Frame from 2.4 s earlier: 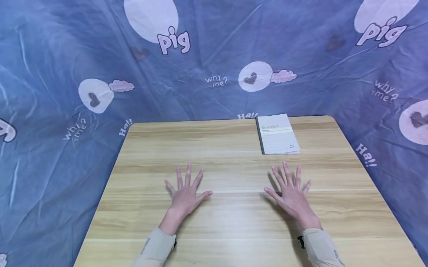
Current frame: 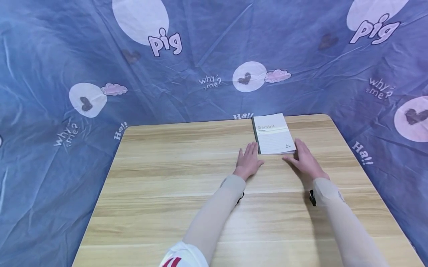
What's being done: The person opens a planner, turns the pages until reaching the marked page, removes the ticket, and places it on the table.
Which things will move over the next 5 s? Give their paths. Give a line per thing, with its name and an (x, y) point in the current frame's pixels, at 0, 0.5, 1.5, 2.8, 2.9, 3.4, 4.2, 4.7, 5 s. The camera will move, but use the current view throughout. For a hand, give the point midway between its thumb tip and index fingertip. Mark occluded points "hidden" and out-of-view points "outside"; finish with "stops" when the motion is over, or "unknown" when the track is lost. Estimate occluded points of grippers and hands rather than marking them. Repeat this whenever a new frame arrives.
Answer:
white planner notebook: (274, 133) (273, 134) (272, 134) (268, 138) (268, 138) (263, 141) (257, 145) (253, 148) (250, 149)
left hand: (266, 152) (266, 149) (264, 148) (259, 152) (259, 152) (254, 155) unknown
right hand: (294, 149) (293, 145) (293, 146) (289, 151) (288, 151) (284, 154) (277, 159) (274, 162) unknown

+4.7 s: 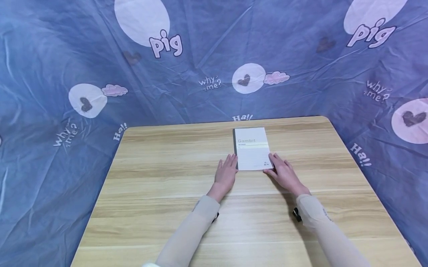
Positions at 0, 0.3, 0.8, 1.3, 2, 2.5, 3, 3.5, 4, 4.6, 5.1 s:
white planner notebook: (252, 149) (250, 150) (246, 153) (242, 155) (237, 159) (235, 161) (233, 164) stops
left hand: (242, 164) (239, 165) (234, 168) (231, 171) (225, 176) unknown

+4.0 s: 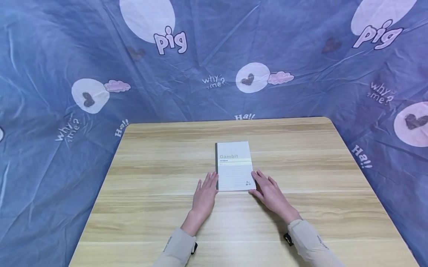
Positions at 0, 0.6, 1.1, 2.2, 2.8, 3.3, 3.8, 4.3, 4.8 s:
white planner notebook: (235, 166) (235, 166) (235, 166) (234, 165) (234, 163) (232, 162) (232, 164) (224, 163) (217, 165)
left hand: (221, 185) (221, 184) (221, 185) (221, 184) (231, 183) (243, 173) (223, 169) (207, 173) (205, 179)
right hand: (256, 183) (256, 180) (254, 160) (251, 145) (247, 140) (239, 136) (225, 140) (215, 158) (214, 169)

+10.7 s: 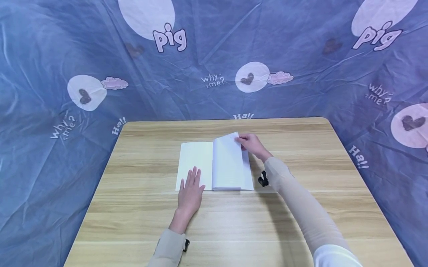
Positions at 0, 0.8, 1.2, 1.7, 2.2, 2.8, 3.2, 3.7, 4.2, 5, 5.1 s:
left hand: (205, 179) (233, 174) (220, 173) (201, 169) (200, 175) unknown
right hand: (240, 139) (234, 136) (228, 135) (213, 146) (209, 166) (209, 168) (210, 166) (219, 158) (231, 150) (239, 145) (240, 145)

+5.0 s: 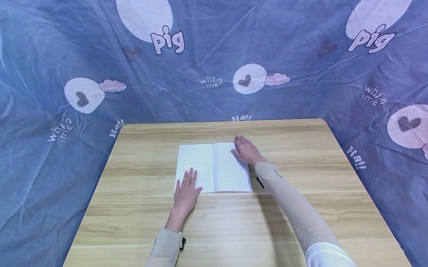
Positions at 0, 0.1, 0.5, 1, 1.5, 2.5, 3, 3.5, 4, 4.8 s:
right hand: (238, 146) (238, 146) (238, 145) (238, 144) (239, 141) (236, 139) (229, 140) (220, 142) (209, 158) (206, 173)

